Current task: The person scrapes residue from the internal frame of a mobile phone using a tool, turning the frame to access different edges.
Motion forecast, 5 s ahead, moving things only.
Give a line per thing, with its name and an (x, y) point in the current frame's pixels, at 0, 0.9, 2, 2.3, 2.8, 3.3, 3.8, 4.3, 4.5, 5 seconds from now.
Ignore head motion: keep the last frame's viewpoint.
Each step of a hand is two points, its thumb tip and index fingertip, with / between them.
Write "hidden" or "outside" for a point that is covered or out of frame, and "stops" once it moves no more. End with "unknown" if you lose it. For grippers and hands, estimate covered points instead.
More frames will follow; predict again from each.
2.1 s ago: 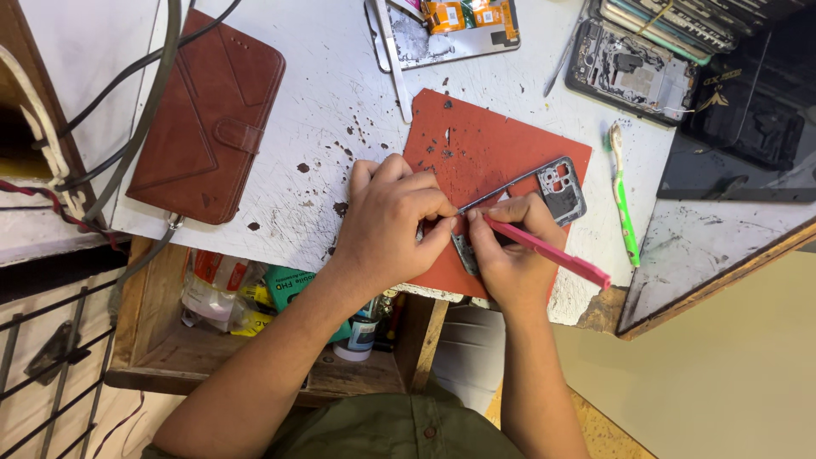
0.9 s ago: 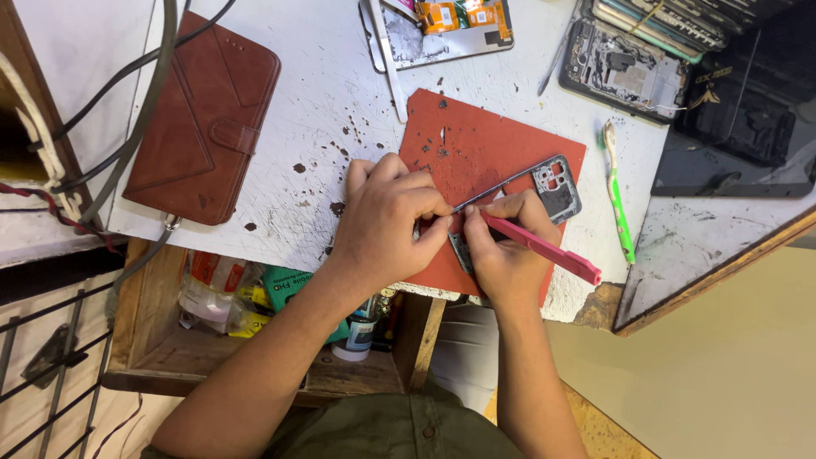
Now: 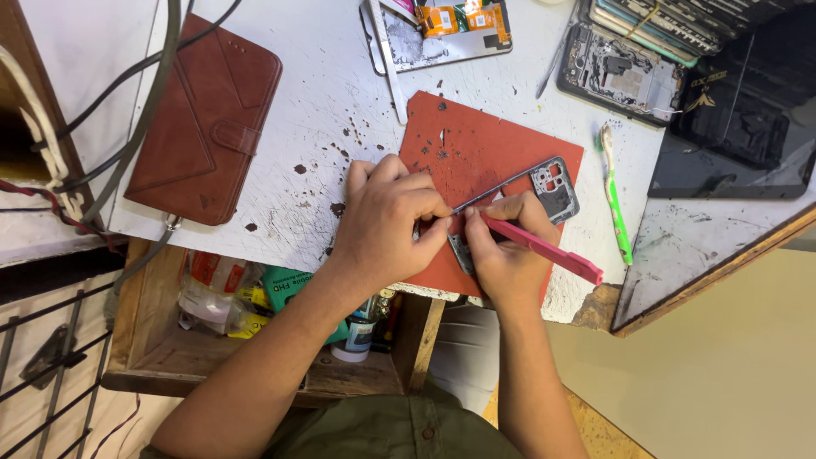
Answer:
pink-handled scraping knife: (539, 246) (571, 258) (557, 240) (549, 222) (542, 227) (542, 236) (539, 240) stops
left hand: (446, 224)/(438, 227) (470, 216)/(470, 209) (461, 226)/(455, 202) (457, 220)/(443, 218) (453, 218)/(440, 221) (453, 219)/(438, 224) stops
right hand: (472, 210)/(492, 224) (514, 212)/(529, 214) (491, 219)/(504, 209) (479, 216)/(496, 206) (470, 211)/(488, 209) (472, 212)/(488, 218) stops

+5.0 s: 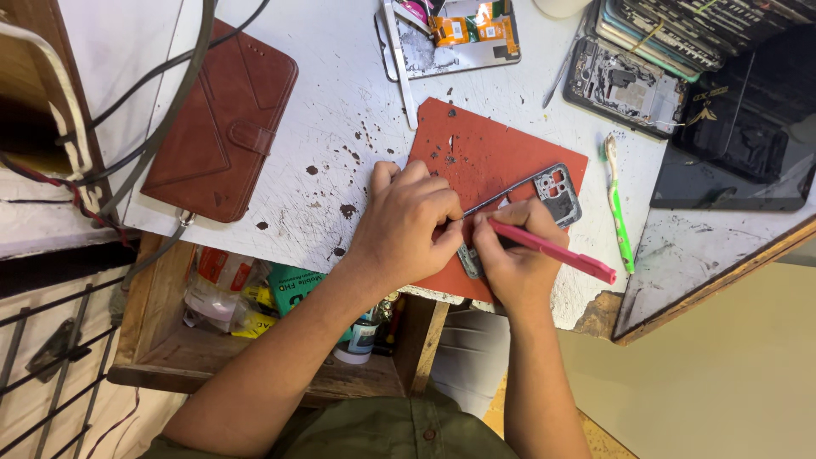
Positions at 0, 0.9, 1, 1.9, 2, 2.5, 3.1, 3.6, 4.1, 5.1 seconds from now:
pink-handled scraping knife: (548, 249) (553, 210) (557, 215) (588, 251) (580, 254) (584, 237) (590, 240) (591, 239) (590, 241) (537, 244)
left hand: (458, 224)/(444, 228) (458, 223)/(444, 227) (455, 224)/(445, 227) (452, 222)/(441, 226) (454, 223)/(448, 222) (475, 226)/(477, 224) (461, 233)/(470, 217) (465, 242)/(472, 224) (464, 170)/(444, 172) (450, 226)/(442, 224)
right hand: (482, 215)/(499, 225) (482, 211)/(509, 201) (483, 213)/(512, 203) (511, 214)/(545, 218) (510, 219)/(538, 222) (513, 209)/(543, 211) (539, 203)/(550, 203) (540, 203)/(548, 205) (531, 205)/(544, 205) (479, 213)/(492, 217)

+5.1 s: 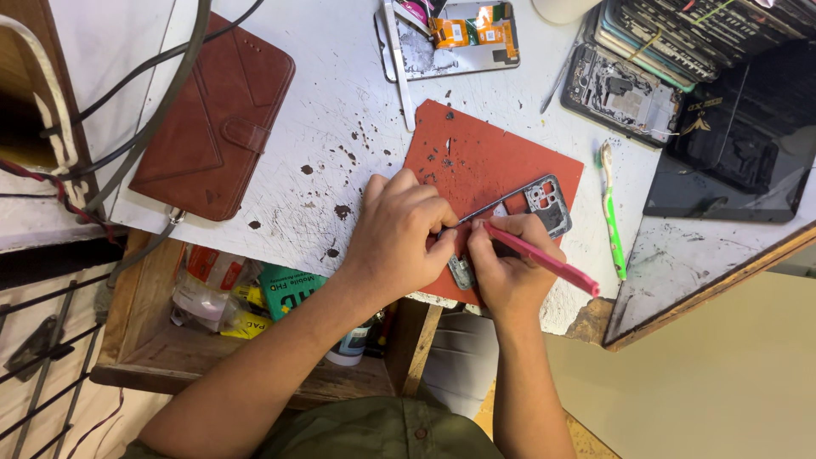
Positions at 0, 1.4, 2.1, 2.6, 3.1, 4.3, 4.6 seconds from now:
pink-handled scraping knife: (537, 256) (541, 266) (540, 266) (542, 266) (580, 278) (528, 249) (519, 251)
gray hollow phone frame: (504, 231) (506, 234) (506, 232) (505, 234) (507, 232) (481, 228) (503, 234)
left hand: (451, 236)/(443, 234) (453, 239)/(441, 239) (449, 236)/(441, 239) (450, 237)/(441, 239) (452, 235)/(445, 236) (418, 220)/(420, 203) (421, 203)/(427, 194)
right hand: (480, 224)/(493, 228) (478, 230)/(495, 239) (482, 225)/(498, 237) (481, 223)/(496, 238) (514, 225)/(539, 237) (487, 232)/(525, 215) (477, 238)/(499, 224)

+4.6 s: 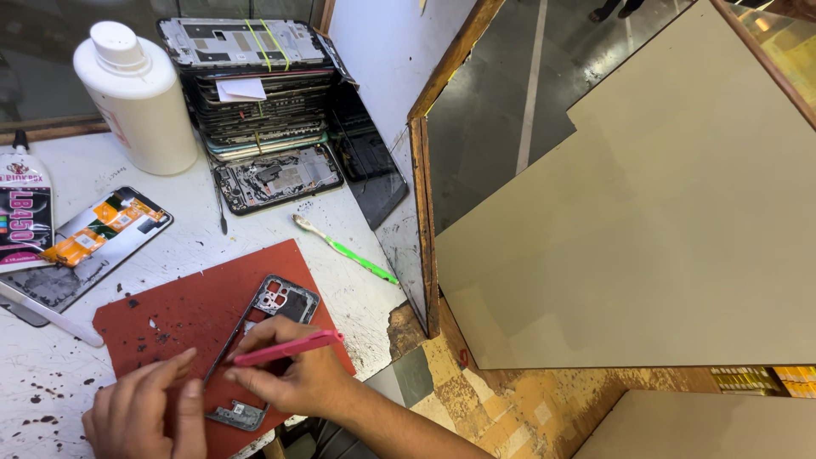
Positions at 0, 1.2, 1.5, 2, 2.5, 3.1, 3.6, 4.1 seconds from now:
pink-handled scraping knife: (286, 349) (309, 336) (306, 335) (321, 317) (302, 321) (302, 327) (298, 337) (304, 331)
gray hollow phone frame: (259, 351) (263, 349) (265, 343) (267, 334) (266, 337) (261, 339) stops
left hand: (186, 378)/(189, 365) (182, 375)/(178, 395) (208, 375)/(191, 405) (226, 384)/(209, 374) (224, 378)/(210, 380) (220, 379)/(207, 384) (219, 381)/(214, 378) (219, 384)/(215, 377)
right hand: (236, 375)/(249, 346) (254, 368)/(268, 350) (258, 364)/(268, 349) (267, 350)/(277, 329) (248, 359)/(261, 338) (247, 346)/(260, 337) stops

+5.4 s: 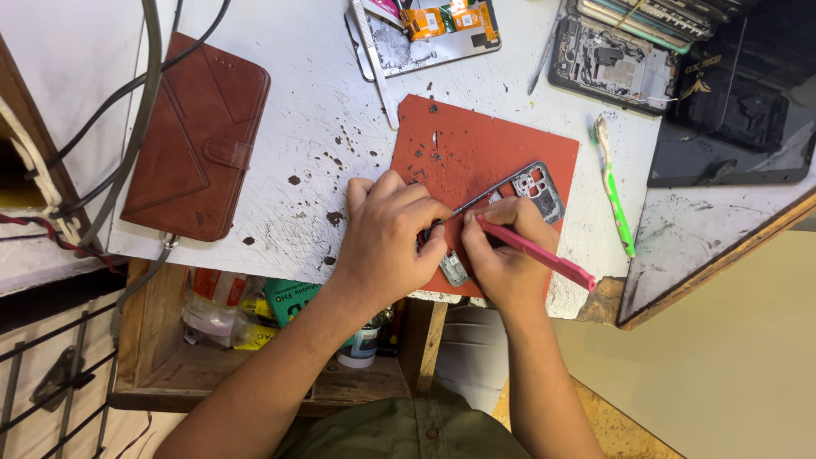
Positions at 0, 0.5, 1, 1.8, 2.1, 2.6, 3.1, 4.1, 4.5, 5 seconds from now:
pink-handled scraping knife: (535, 251) (537, 246) (532, 229) (565, 230) (588, 245) (579, 237) (576, 242) (556, 245) (538, 230) (536, 239)
left hand: (441, 235)/(441, 227) (440, 235)/(440, 227) (438, 233)/(438, 227) (437, 236)/(436, 228) (441, 240)/(443, 226) (467, 214)/(464, 220) (459, 202)/(456, 204) (446, 223)/(442, 219) (447, 225)/(447, 221) (443, 227)/(441, 225)
right hand: (471, 214)/(491, 222) (471, 215)/(491, 223) (461, 221)/(486, 216) (484, 217)/(515, 214) (508, 220)/(542, 221) (503, 217)/(535, 216) (499, 220)/(529, 222) (485, 222)/(514, 221) (468, 220)/(496, 213) (471, 214)/(493, 218)

